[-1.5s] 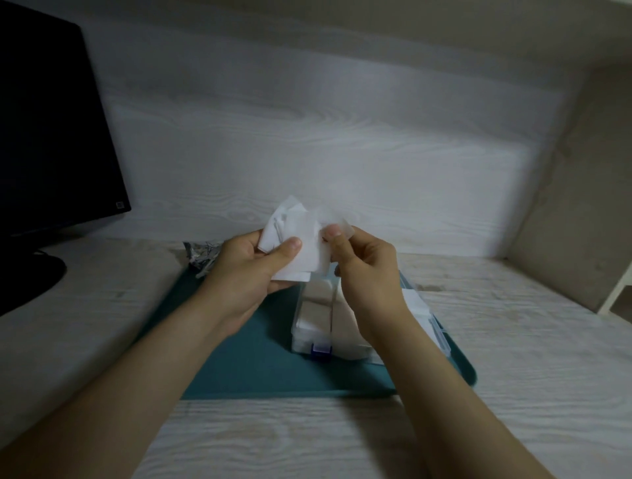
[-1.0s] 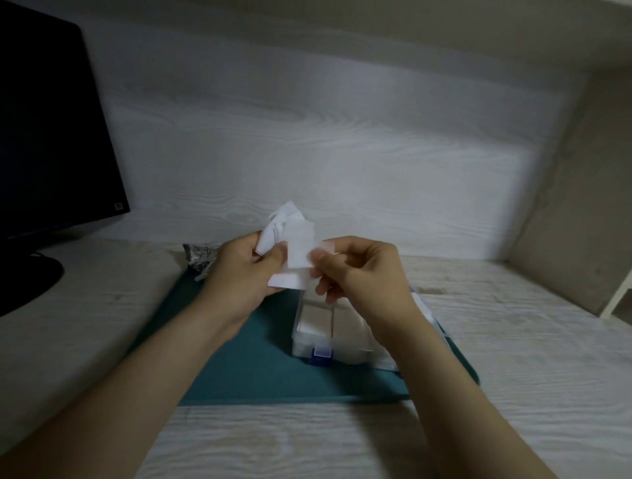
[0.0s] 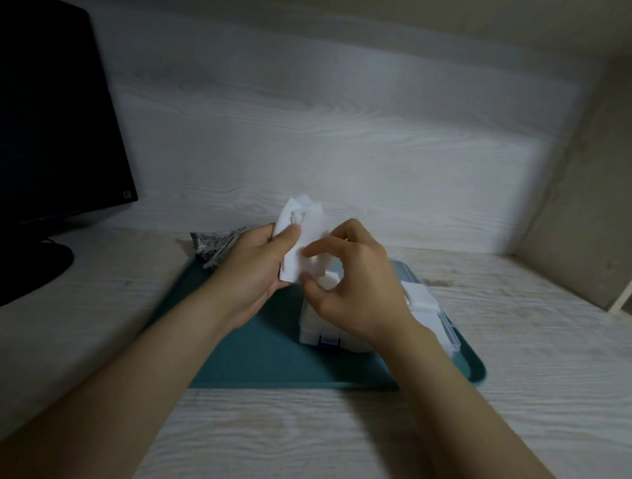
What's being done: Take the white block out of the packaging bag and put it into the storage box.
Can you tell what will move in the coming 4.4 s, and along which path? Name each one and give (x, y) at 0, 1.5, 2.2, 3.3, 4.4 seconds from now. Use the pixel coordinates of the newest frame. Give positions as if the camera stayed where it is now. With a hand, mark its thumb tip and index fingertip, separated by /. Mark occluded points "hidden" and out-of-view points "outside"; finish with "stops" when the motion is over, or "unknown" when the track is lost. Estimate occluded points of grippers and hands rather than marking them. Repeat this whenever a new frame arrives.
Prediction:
stack of white pads: (300, 235) (298, 242) (296, 235) (378, 276) (331, 257)
left hand: (298, 228)/(316, 231) (295, 244)/(306, 246) (288, 232)/(306, 232) (366, 272)/(365, 285) (318, 253)/(326, 248)
right hand: (305, 277)/(304, 252) (305, 271)/(294, 258) (304, 281)/(291, 267) (433, 315)/(442, 296) (352, 234)/(346, 241)

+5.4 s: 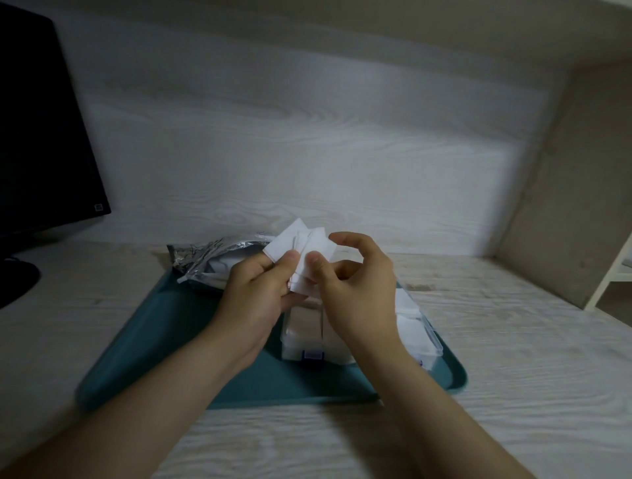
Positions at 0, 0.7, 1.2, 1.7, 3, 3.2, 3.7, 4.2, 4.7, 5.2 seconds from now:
stack of white pads: (306, 255) (302, 262) (296, 265) (306, 268) (304, 269) (308, 270) (309, 272) (314, 282) (312, 279) (311, 287)
left hand: (293, 256)/(309, 248) (292, 249)/(308, 250) (283, 247)/(300, 249) (295, 254)/(312, 256) (296, 265)/(308, 262) (296, 260)/(315, 260) (298, 257)/(318, 269) (312, 270)/(328, 274) (304, 270)/(324, 270) (300, 262)/(321, 272)
right hand: (314, 253)/(331, 238) (314, 254)/(322, 252) (317, 258)/(322, 243) (315, 266)/(329, 247) (368, 231)/(367, 228) (330, 254)/(334, 245) (328, 256)/(334, 260) (331, 251)/(329, 246) (333, 253)/(331, 247) (321, 261)/(321, 246)

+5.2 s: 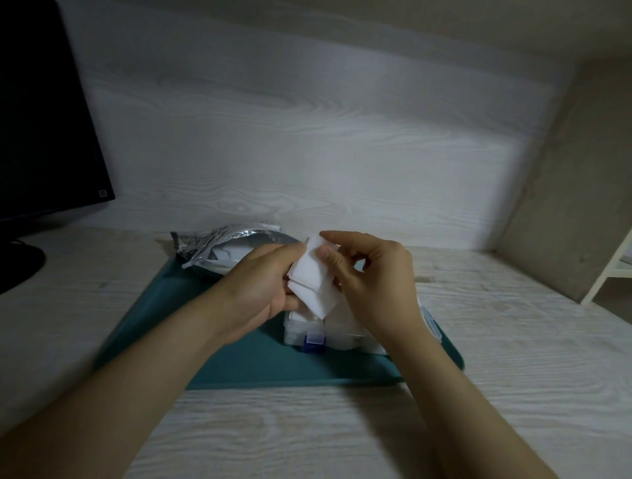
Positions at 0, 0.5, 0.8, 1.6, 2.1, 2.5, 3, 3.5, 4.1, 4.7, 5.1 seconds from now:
stack of white pads: (314, 275) (299, 254) (299, 253) (308, 240) (306, 250) (304, 249) (313, 248) (381, 265) (406, 302) hidden hidden
left hand: (304, 249)/(324, 260) (286, 236)/(306, 238) (284, 230)/(304, 232) (285, 243)/(307, 234) (293, 255)/(315, 243) (297, 253)/(322, 242) (301, 264)/(320, 246) (342, 299)/(354, 276) (374, 336)/(381, 322) (364, 336)/(380, 328) (365, 314)/(373, 310)
right hand: (324, 249)/(325, 234) (312, 260)/(322, 235) (318, 266)/(324, 247) (337, 251)/(331, 251) (328, 246)/(334, 237) (326, 242)/(315, 250) (306, 257)/(307, 252) (389, 256)/(389, 245) (419, 291)/(426, 288) (413, 319)/(410, 320) (402, 332)/(396, 309)

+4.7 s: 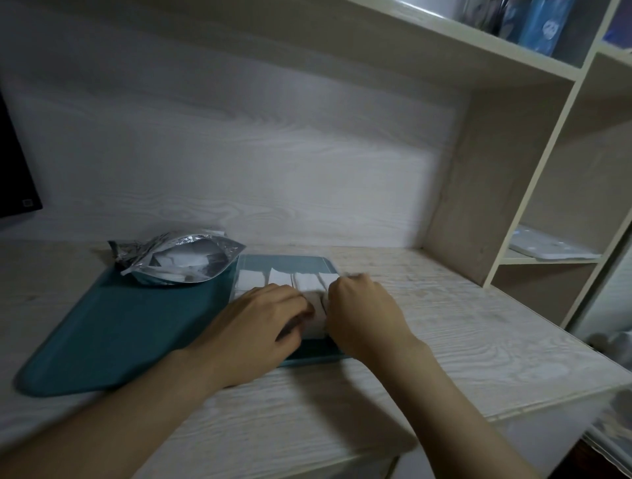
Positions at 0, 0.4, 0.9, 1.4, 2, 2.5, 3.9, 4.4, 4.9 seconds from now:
stack of white pads: hidden hidden hidden hidden hidden hidden (231, 246) (214, 239) (231, 257)
silver foil packaging bag: (181, 258) (181, 258) (181, 258) (169, 237) (163, 247) (167, 247) (126, 241) stops
left hand: (297, 323)/(312, 316) (295, 303)/(304, 300) (176, 254)/(167, 230) (156, 244)/(156, 248) (146, 239)/(141, 258) (153, 238)/(138, 267) (225, 243)/(231, 242) (207, 239)/(221, 234) (216, 251)/(233, 249)
right hand: (339, 306)/(337, 307) (330, 318)/(326, 299) (268, 279)/(256, 264) (188, 281)/(180, 275) (172, 307)/(160, 289) (177, 295)/(162, 280) (232, 249)/(233, 241) (244, 234)/(252, 223) (246, 241)/(253, 237)

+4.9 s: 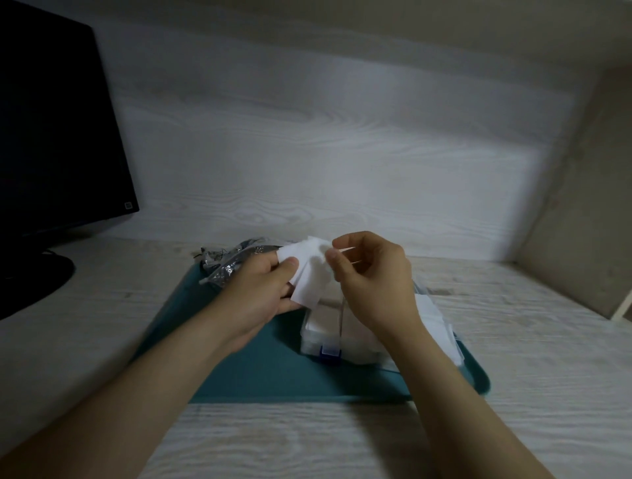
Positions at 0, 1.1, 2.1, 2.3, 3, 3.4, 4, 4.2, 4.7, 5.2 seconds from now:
stack of white pads: (310, 269) (316, 266) (306, 260) (303, 262) (313, 264) (309, 261) (311, 255) (307, 255) (300, 240) (314, 248)
left hand: (295, 261)/(311, 259) (301, 253)/(321, 255) (301, 258)/(318, 260) (295, 263)/(309, 258) (312, 262)/(327, 260) (300, 254)/(316, 254) (303, 251)/(324, 261) (295, 247)/(310, 245) (278, 239)/(294, 241) (291, 233)/(320, 248)
right hand: (328, 252)/(335, 247) (327, 257)/(336, 257) (325, 249)/(312, 255) (356, 238)/(342, 237) (337, 249)/(328, 245) (361, 246)/(348, 246) (328, 258)/(328, 262) (325, 259)/(338, 248) (335, 251)/(339, 252) (321, 254)/(338, 247)

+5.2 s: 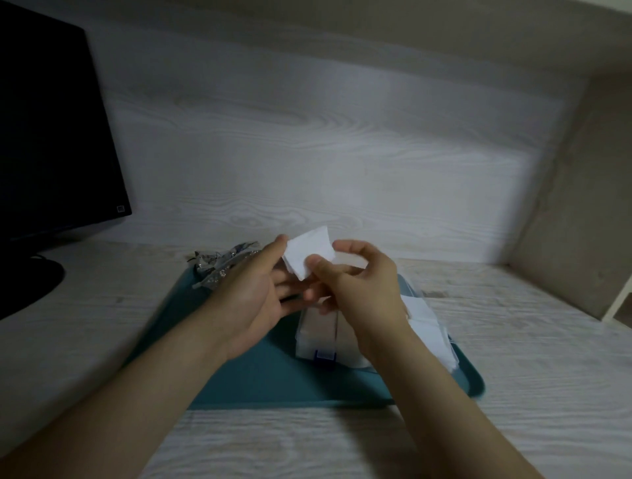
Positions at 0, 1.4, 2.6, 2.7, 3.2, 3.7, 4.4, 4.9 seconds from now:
stack of white pads: (309, 251) (299, 274) (324, 300) (320, 307) (313, 319) (315, 321) (324, 322) (324, 322)
left hand: (286, 237)/(315, 251) (293, 237)/(310, 247) (291, 283)/(296, 290) (291, 281)/(296, 287) (308, 322)/(312, 303) (304, 335)/(305, 302) (338, 333)/(324, 325) (339, 336)/(316, 321)
right hand: (316, 257)/(333, 250) (313, 263)/(311, 245) (343, 286)/(330, 281) (336, 290)/(326, 287) (321, 312)/(311, 310) (318, 317)/(320, 320) (364, 264)/(346, 259) (352, 296)/(342, 289)

